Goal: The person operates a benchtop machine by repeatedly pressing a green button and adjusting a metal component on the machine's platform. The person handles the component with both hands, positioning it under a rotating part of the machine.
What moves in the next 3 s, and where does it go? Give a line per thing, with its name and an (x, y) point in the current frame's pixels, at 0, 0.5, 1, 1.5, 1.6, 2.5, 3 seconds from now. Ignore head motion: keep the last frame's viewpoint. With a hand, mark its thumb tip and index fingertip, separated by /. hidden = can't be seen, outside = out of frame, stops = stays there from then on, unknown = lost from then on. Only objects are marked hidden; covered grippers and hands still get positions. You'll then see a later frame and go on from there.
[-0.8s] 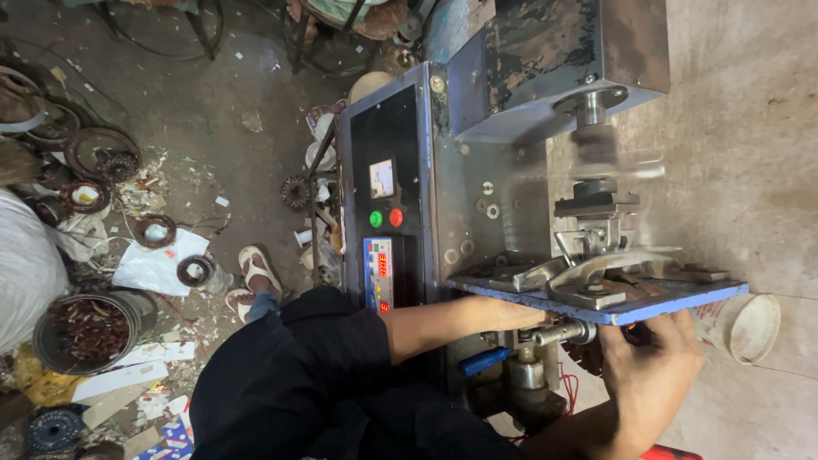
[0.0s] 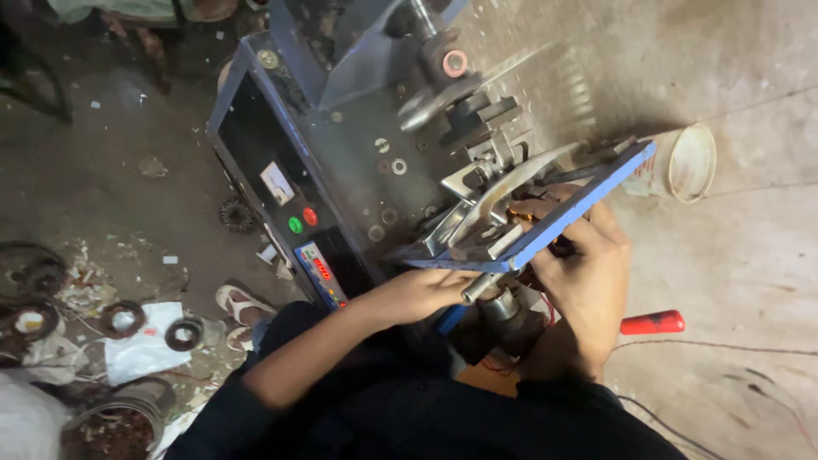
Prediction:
perforated L-shaped metal winding arm: (447, 97) (447, 97) (437, 111) (412, 114) (408, 113) (391, 127) (391, 127)
stator with copper windings: (542, 230) (550, 229) (546, 235) (552, 233) (549, 234) (543, 250) (540, 258)
left hand: (475, 285)/(493, 271) (362, 170)/(369, 151) (414, 63)/(460, 66) (422, 155)/(395, 57) (428, 147)/(402, 52) (499, 268)/(493, 238) (516, 293)/(500, 231)

